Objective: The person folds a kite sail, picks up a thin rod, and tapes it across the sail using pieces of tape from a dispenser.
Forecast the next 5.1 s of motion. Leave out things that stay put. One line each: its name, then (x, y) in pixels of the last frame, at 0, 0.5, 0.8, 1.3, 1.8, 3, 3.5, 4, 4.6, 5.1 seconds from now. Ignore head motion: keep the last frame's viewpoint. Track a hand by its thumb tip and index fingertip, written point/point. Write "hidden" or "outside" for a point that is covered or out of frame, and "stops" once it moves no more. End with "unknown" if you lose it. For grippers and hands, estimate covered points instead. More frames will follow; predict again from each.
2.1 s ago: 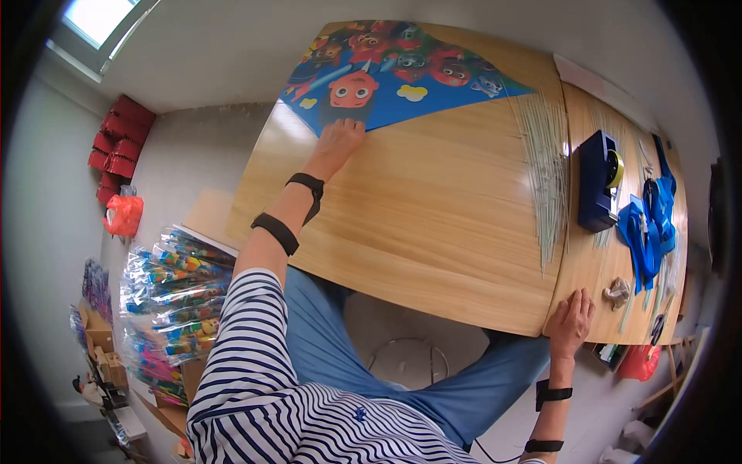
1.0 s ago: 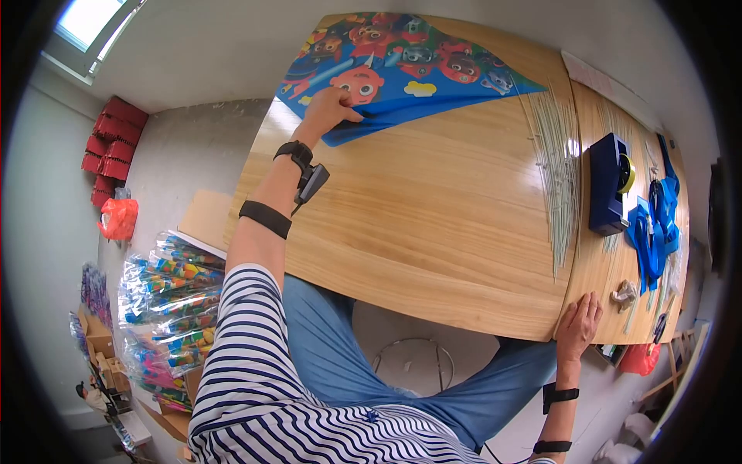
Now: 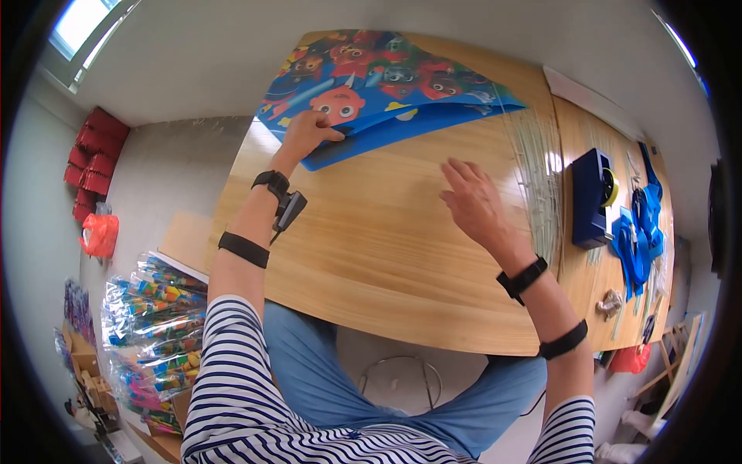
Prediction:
blue cartoon-printed kite sail: (369, 77) (363, 76) (370, 75) (377, 77) (376, 68) (361, 81) (355, 84) (320, 53) (340, 289) (418, 281)
left hand: (339, 137)/(325, 135) (334, 119)/(329, 120) (329, 114)/(324, 115) (339, 122)/(335, 116) (313, 103)/(313, 98) (342, 168)/(343, 149) (339, 168)/(341, 147) (339, 163)/(340, 141) (269, 289)/(299, 271) (271, 293)/(277, 282)
right hand: (447, 194)/(446, 166) (361, 153)/(360, 136) (386, 143)/(389, 127) (512, 150)/(519, 140) (437, 127)/(448, 119) (432, 99)/(438, 96) (363, 136)/(367, 127) (369, 57)/(370, 50) (365, 425)/(370, 426) (406, 370)/(410, 357)

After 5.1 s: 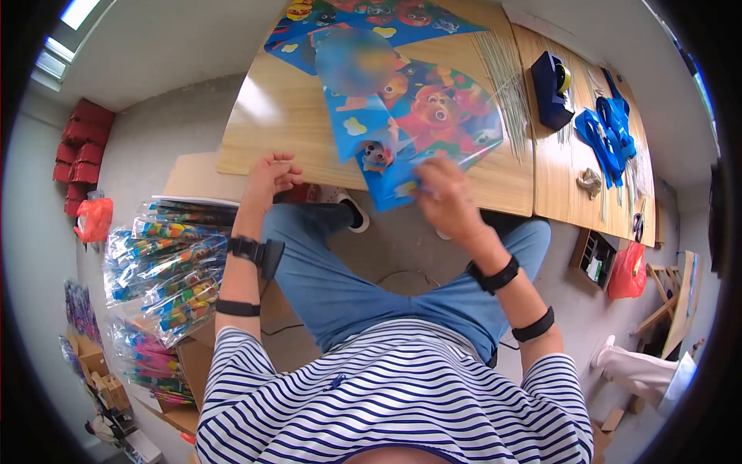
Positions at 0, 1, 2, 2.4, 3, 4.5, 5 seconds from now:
blue cartoon-printed kite sail: (412, 116) (417, 107) (423, 104) (406, 113) (397, 188) (395, 160) (390, 148)
left hand: (285, 164)/(290, 157) (374, 199)/(376, 196) (387, 183)/(383, 173) (302, 127)/(327, 118) (294, 186)/(310, 174) (312, 136)/(305, 110) (330, 172)/(321, 130)
right hand: (415, 194)/(417, 176) (508, 136)/(512, 130) (509, 123)/(516, 123) (520, 145)/(491, 143) (465, 241)/(457, 222) (481, 199)/(499, 175) (453, 206)/(473, 175)

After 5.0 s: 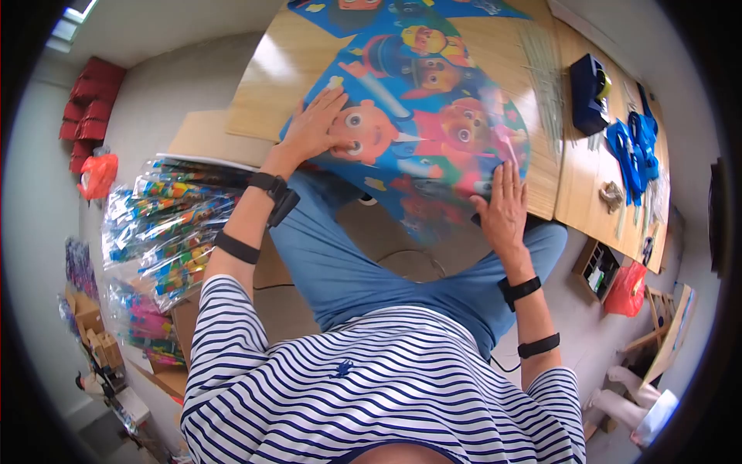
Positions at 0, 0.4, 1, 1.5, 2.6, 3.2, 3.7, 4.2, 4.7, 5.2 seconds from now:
blue cartoon-printed kite sail: (417, 125) (426, 112) stops
small crumpled beige rag: (610, 196) (610, 196) (610, 196) (610, 196) (605, 192) (556, 193) (553, 184) (612, 200) stops
left hand: (349, 143)/(343, 96) (413, 164)/(413, 117) (403, 170)/(418, 124) (370, 154)/(349, 101) (470, 149)/(475, 131) (581, 188)/(576, 193) (584, 182)/(582, 177) (556, 184)/(554, 179) unknown
right hand: (475, 196)/(500, 167) (514, 154)/(529, 144) (512, 167)/(520, 173) (489, 167)/(510, 141) (612, 196)/(620, 191) (575, 206)/(575, 198) (589, 199)/(590, 193) (606, 167)/(610, 168) (610, 167)/(607, 167) (604, 178)/(604, 182)

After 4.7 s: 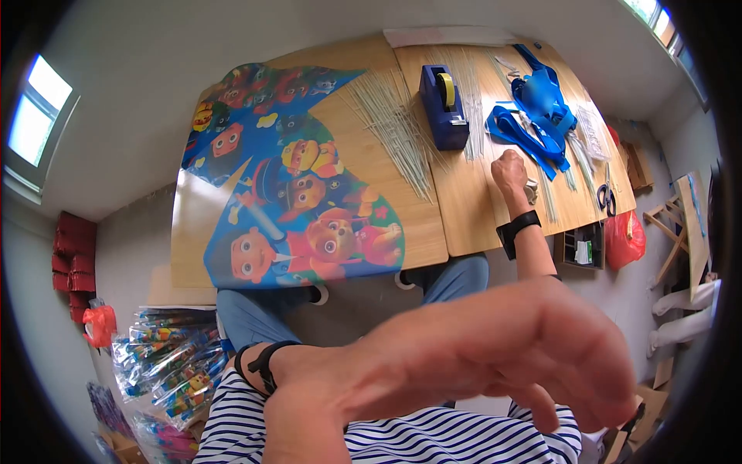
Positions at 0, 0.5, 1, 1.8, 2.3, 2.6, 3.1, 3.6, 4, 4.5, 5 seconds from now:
thin pale rod: hidden (435, 88) (270, 164) (242, 294) (257, 266) (256, 259) (262, 256) (277, 252) stops
right hand: (501, 161)/(501, 162) (472, 189)/(477, 192) (359, 233)/(363, 230) (317, 312)/(315, 310) (353, 270)/(341, 268) (338, 258)/(329, 255) (338, 246)/(332, 244) (385, 244)/(387, 242) (372, 244)/(375, 242) (363, 239)/(368, 237) (361, 236)/(364, 235)

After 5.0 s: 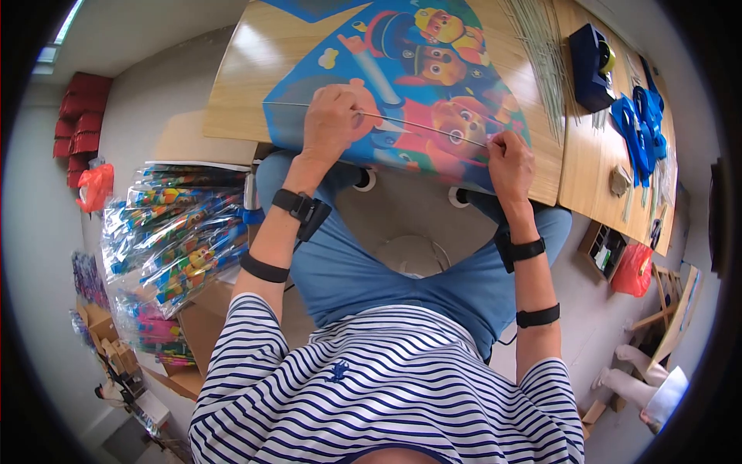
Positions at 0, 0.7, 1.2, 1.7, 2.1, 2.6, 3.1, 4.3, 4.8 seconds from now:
thin pale rod: (380, 116) (365, 114) (377, 115) (393, 113) (380, 109) stops
left hand: (358, 112)/(355, 106) (353, 111)/(354, 108) (369, 124)/(365, 94) (390, 125)/(388, 89) (369, 112)/(367, 104) (376, 110)/(379, 105) (382, 106)/(385, 106) (380, 112)/(383, 105) (377, 111)/(377, 106)
right hand: (494, 142)/(497, 142) (476, 140)/(478, 138) (489, 119)/(492, 98) (500, 120)/(507, 93) (489, 134)/(490, 126) (485, 136)/(486, 132) (487, 138)/(490, 134) stops

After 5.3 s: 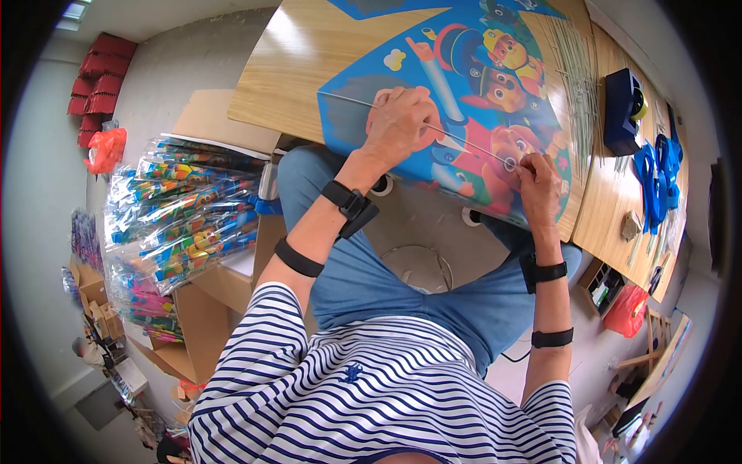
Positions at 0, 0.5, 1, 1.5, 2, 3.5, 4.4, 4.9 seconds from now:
thin pale rod: (425, 125) (424, 124) (424, 124) (424, 124) (432, 129) (436, 129) (445, 133) (439, 131)
left hand: (424, 124)/(430, 123) (416, 122)/(420, 118) (416, 121)/(415, 118) (414, 123)/(416, 118) (423, 126)/(426, 121) (372, 126)/(369, 118) stops
right hand: (524, 168)/(526, 165) (521, 169)/(526, 165) (522, 170)/(525, 165) (522, 169)/(525, 165) (543, 169)/(544, 166) (540, 184)/(544, 185) stops

